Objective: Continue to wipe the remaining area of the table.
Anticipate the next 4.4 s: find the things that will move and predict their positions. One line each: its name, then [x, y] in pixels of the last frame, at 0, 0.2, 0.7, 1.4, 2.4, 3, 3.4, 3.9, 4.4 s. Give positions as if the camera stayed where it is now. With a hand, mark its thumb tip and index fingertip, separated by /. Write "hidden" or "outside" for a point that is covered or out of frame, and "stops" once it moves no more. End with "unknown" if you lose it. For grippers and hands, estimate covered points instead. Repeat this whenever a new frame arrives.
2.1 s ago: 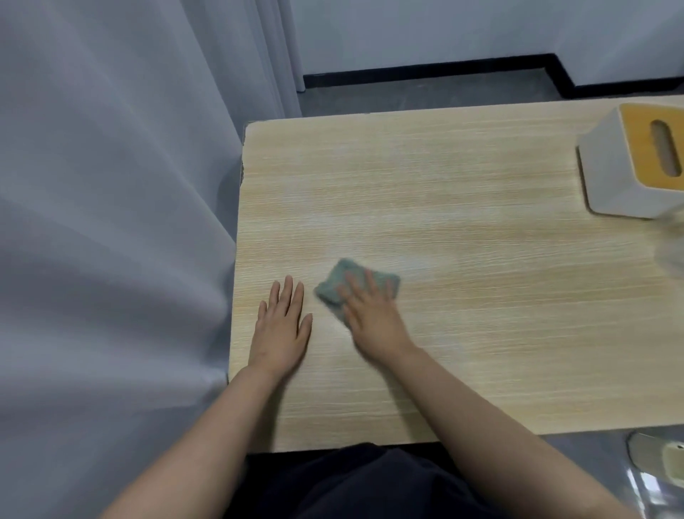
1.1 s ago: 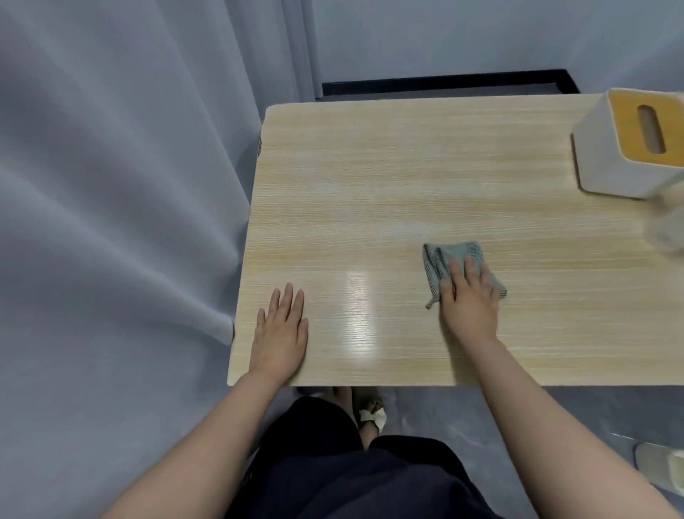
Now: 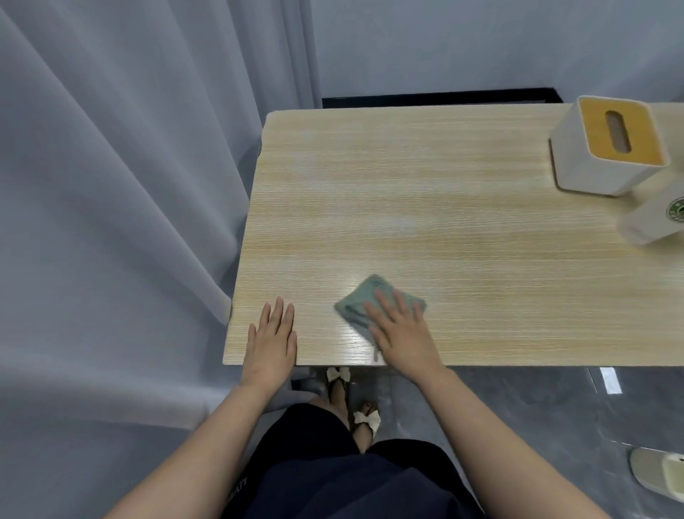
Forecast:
green knitted rag: [377, 306] [447, 301] [412, 319] [422, 329] [319, 317] [348, 260] [320, 277] [314, 260] [311, 235]
left hand: [290, 328]/[287, 299] [290, 329]/[287, 301] [290, 340]/[287, 310] [287, 345]/[286, 314] [278, 344]/[276, 312] [287, 302]/[284, 275] [293, 290]/[285, 269] [284, 278]/[279, 253] [287, 258]/[282, 241]
right hand: [372, 322]/[365, 295] [436, 307]/[439, 284] [402, 338]/[401, 307] [414, 345]/[413, 315] [308, 334]/[308, 306] [339, 275]/[334, 255] [317, 294]/[307, 287] [307, 280]/[298, 273] [309, 254]/[303, 250]

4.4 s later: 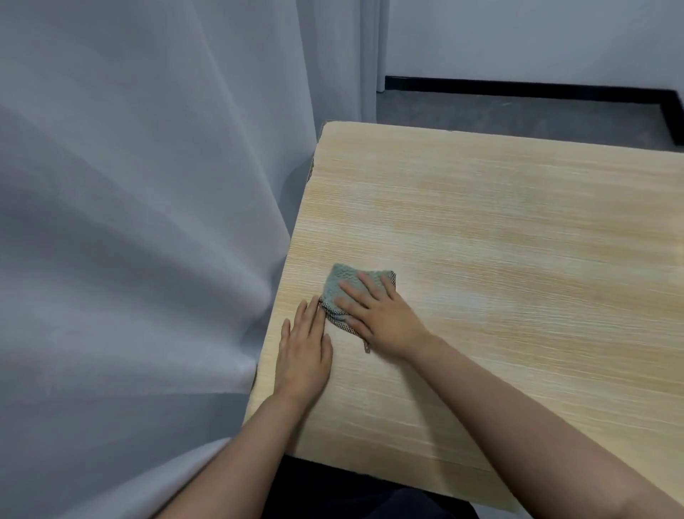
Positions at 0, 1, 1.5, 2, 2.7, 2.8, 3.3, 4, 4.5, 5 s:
green knitted rag: [356, 295] [417, 180] [422, 141] [394, 133] [328, 151] [361, 134] [345, 155] [394, 145] [364, 174] [349, 181]
left hand: [325, 330]/[322, 299] [344, 220]/[340, 196] [343, 222]/[340, 199] [343, 224]/[339, 201] [344, 224]/[340, 203] [344, 224]/[341, 201] [345, 221]/[341, 196] [342, 225]/[342, 201] [335, 277]/[332, 252] [335, 279]/[332, 253]
right hand: [351, 322]/[343, 308] [398, 195]/[404, 170] [405, 146]/[413, 128] [377, 141]/[382, 122] [318, 163]/[310, 147] [351, 146]/[349, 127] [337, 168]/[331, 148] [377, 153]/[381, 135] [353, 187]/[350, 166] [341, 195]/[335, 175]

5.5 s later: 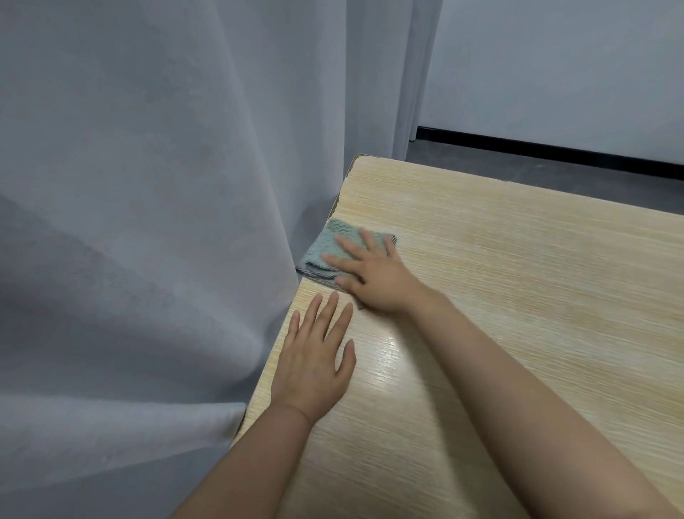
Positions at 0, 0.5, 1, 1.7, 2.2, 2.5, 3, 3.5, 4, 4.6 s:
green knitted rag: [344, 254] [357, 260] [325, 297] [361, 277] [369, 291] [386, 301] [402, 324] [379, 309] [424, 358] [422, 396]
left hand: [348, 342]/[346, 307] [348, 343]/[347, 303] [336, 412]/[332, 367] [334, 412]/[331, 369] [334, 414]/[331, 368] [335, 417]/[332, 364] [323, 442]/[322, 389] [301, 504]/[302, 440] outside/[293, 473] outside/[283, 502]
right hand: [337, 270]/[324, 247] [344, 278]/[334, 253] [310, 319]/[297, 291] [353, 296]/[348, 268] [365, 310]/[356, 282] [369, 319]/[367, 290] [377, 341]/[378, 308] [363, 324]/[364, 294] [401, 376]/[403, 339] [402, 416]/[405, 374]

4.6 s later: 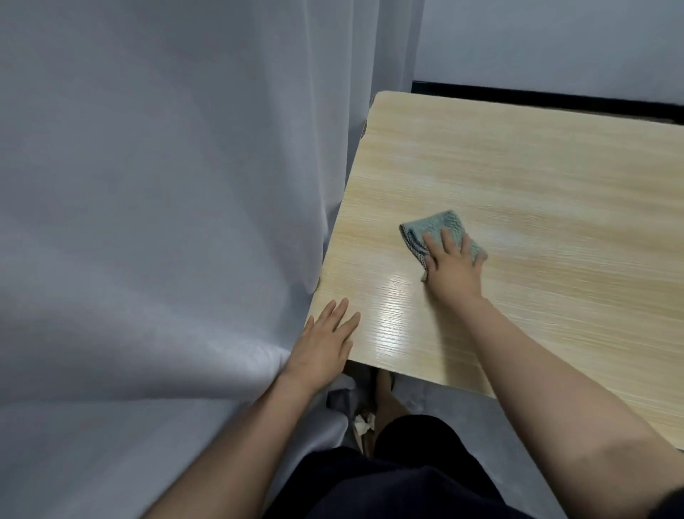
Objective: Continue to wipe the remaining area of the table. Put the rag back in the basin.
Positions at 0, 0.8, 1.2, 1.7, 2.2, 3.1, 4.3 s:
green knitted rag: [441, 241] [382, 277] [410, 280] [376, 322] [357, 331] [423, 346] [655, 270]
left hand: [350, 334]/[358, 304] [323, 371]/[342, 335] [317, 376]/[339, 336] [297, 383]/[310, 343] [310, 370]/[324, 327] [372, 352]/[378, 326] [640, 221]/[654, 218]
right hand: [429, 253]/[429, 231] [372, 303]/[365, 267] [399, 296]/[398, 264] [371, 348]/[358, 320] [347, 361]/[342, 346] [402, 377]/[393, 344] outside

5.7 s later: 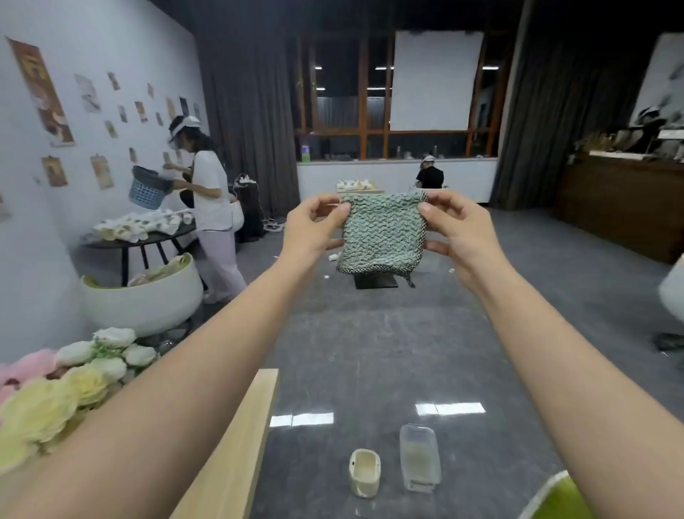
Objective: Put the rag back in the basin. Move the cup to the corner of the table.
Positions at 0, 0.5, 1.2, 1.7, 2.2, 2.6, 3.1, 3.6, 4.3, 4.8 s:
green knitted rag: [382, 232] [436, 248] [427, 296] [424, 391] [424, 456] [422, 473] [420, 478] [420, 461] stops
left hand: [345, 205]/[344, 201] [418, 238]/[418, 234] [419, 300]/[419, 298] [414, 389]/[413, 387] [413, 455]/[412, 453] [407, 471]/[408, 469] [414, 481]/[418, 473] [410, 451]/[407, 434] [392, 322]/[389, 305] [353, 255]/[345, 235]
right hand: [419, 205]/[422, 194] [471, 240]/[475, 235] [451, 305]/[452, 302] [441, 395]/[441, 391] [439, 461]/[438, 457] [435, 473]/[434, 471] [430, 487]/[431, 479] [426, 456]/[433, 441] [414, 325]/[423, 308] [378, 259]/[385, 236]

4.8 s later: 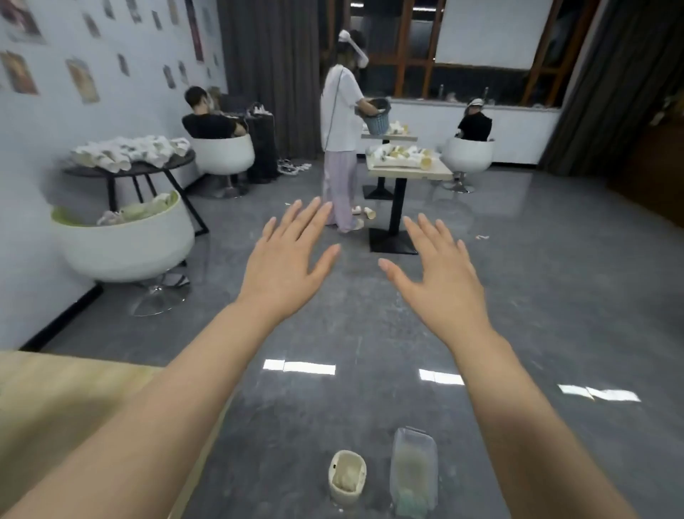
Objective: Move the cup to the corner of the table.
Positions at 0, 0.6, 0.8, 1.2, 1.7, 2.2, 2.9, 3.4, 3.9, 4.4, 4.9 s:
left hand: [336, 242]/[327, 199] outside unknown
right hand: [384, 258]/[406, 211] outside outside unknown

